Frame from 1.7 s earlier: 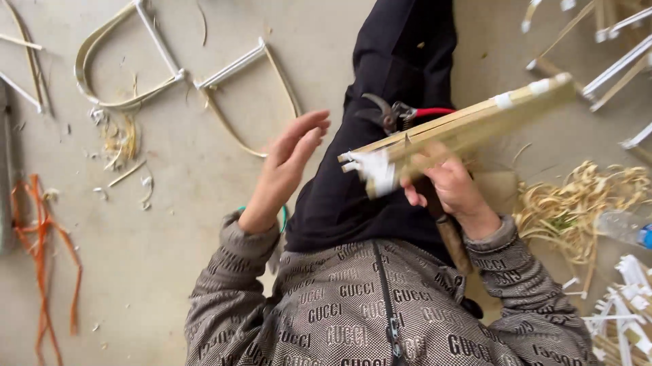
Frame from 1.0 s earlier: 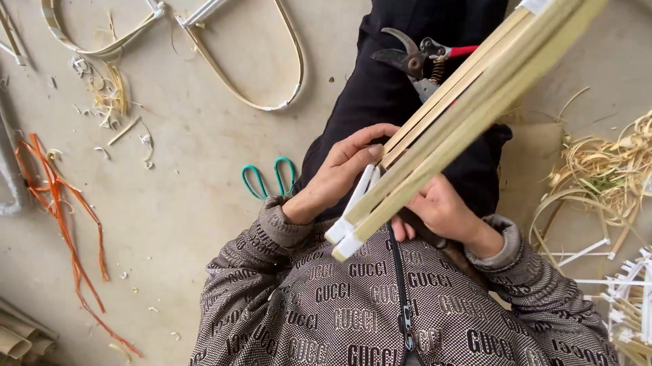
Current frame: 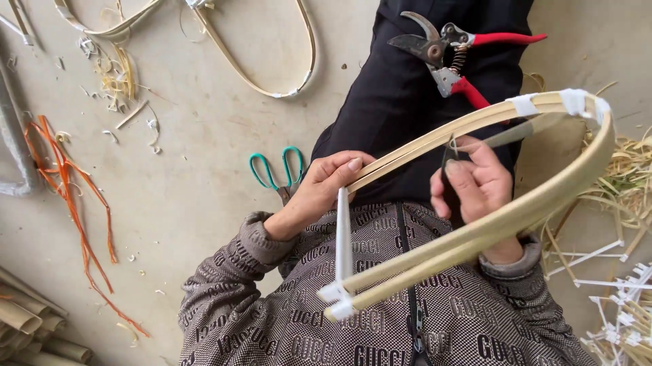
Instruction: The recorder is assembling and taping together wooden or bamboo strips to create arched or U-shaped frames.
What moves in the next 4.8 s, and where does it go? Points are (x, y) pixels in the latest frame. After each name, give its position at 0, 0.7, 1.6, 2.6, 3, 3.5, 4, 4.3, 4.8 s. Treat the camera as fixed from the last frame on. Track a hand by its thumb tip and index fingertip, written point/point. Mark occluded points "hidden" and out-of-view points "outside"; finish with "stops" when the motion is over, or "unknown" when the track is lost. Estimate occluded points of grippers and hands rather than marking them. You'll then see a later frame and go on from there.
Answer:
U-shaped bamboo frame bundle with white tape: (474, 188) (493, 212) (480, 200) (495, 198) (481, 204) (483, 213) (484, 203) (489, 213) (431, 237)
wooden-handled knife: (453, 198) (390, 214) (445, 205) (391, 220) (423, 197) (410, 212) (419, 214) (392, 218) (419, 209)
left hand: (362, 160)/(383, 162) (377, 150)/(396, 157) (354, 163)/(371, 171) (370, 153)/(388, 161) (349, 168)/(364, 177) (346, 175)/(363, 183) (362, 178)/(381, 174) (362, 178)/(383, 169) (321, 206)/(342, 201)
right hand: (447, 166)/(439, 146) (385, 200)/(387, 151) (441, 171)/(439, 151) (386, 204)/(382, 157) (425, 179)/(413, 159) (404, 194)/(397, 176) (415, 183)/(411, 163) (391, 199)/(385, 189) (419, 190)/(416, 179)

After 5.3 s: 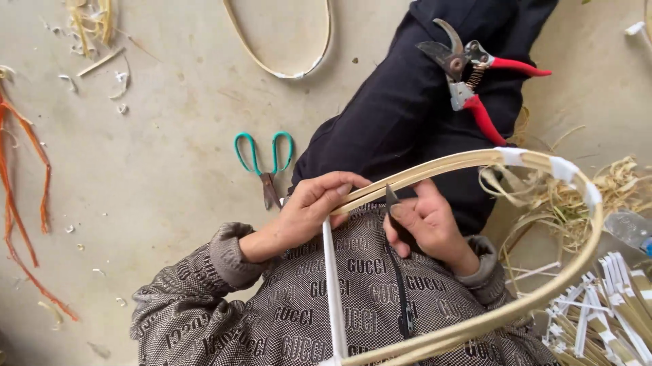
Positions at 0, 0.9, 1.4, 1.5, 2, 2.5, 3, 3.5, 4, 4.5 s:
U-shaped bamboo frame bundle with white tape: (458, 234) (398, 239) (409, 212) (394, 154) (338, 98) (508, 121) (508, 165) (516, 173) (497, 202) (516, 170)
wooden-handled knife: (401, 224) (422, 202) (422, 184) (424, 181) (465, 252) (490, 217) (488, 205) (431, 217) (442, 211) (412, 212)
left hand: (346, 191)/(367, 187) (359, 184)/(378, 177) (383, 174)/(395, 169) (382, 171)/(387, 172) (332, 49)/(318, 41) (381, 114)/(385, 94) (380, 146)/(393, 147) (393, 142)/(410, 145) (373, 167)/(386, 171) (381, 141)/(395, 149)
right hand: (404, 207)/(399, 178) (421, 173)/(408, 168) (402, 186)/(418, 150) (411, 176)/(424, 144) (444, 154)/(440, 108) (498, 127)/(466, 148) (497, 149)/(463, 116) (414, 181)/(408, 136) (439, 165)/(427, 146) (402, 178)/(401, 136)

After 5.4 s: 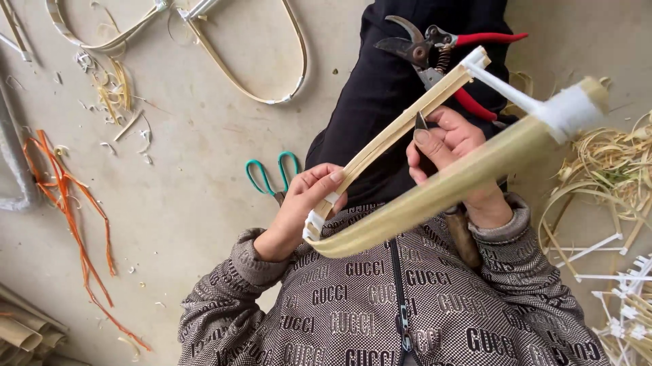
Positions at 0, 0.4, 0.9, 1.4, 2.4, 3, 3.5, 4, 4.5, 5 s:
U-shaped bamboo frame bundle with white tape: (448, 163) (436, 183) (447, 220) (424, 229) (421, 236) (413, 217) (365, 159) (351, 118) (306, 73) outside
wooden-handled knife: (443, 193) (433, 188) (394, 213) (439, 212) (438, 215) (428, 205) (443, 221) (438, 211) (434, 202) (429, 192)
left hand: (337, 170)/(347, 177) (351, 166)/(365, 167) (349, 182)/(366, 182) (326, 196)/(342, 197) (320, 197)/(336, 202) (317, 186)/(330, 192) (296, 154)/(305, 154) (302, 141)/(313, 140) (280, 113)/(294, 113) (200, 64)/(176, 21)
right hand: (417, 134)/(409, 122) (413, 149)/(409, 142) (380, 193)/(374, 171) (436, 159)/(436, 148) (441, 162)/(440, 146) (422, 151)/(430, 122) (396, 161)/(423, 122) (403, 130)/(420, 77) (422, 91)/(435, 37) (384, 154)/(382, 111)

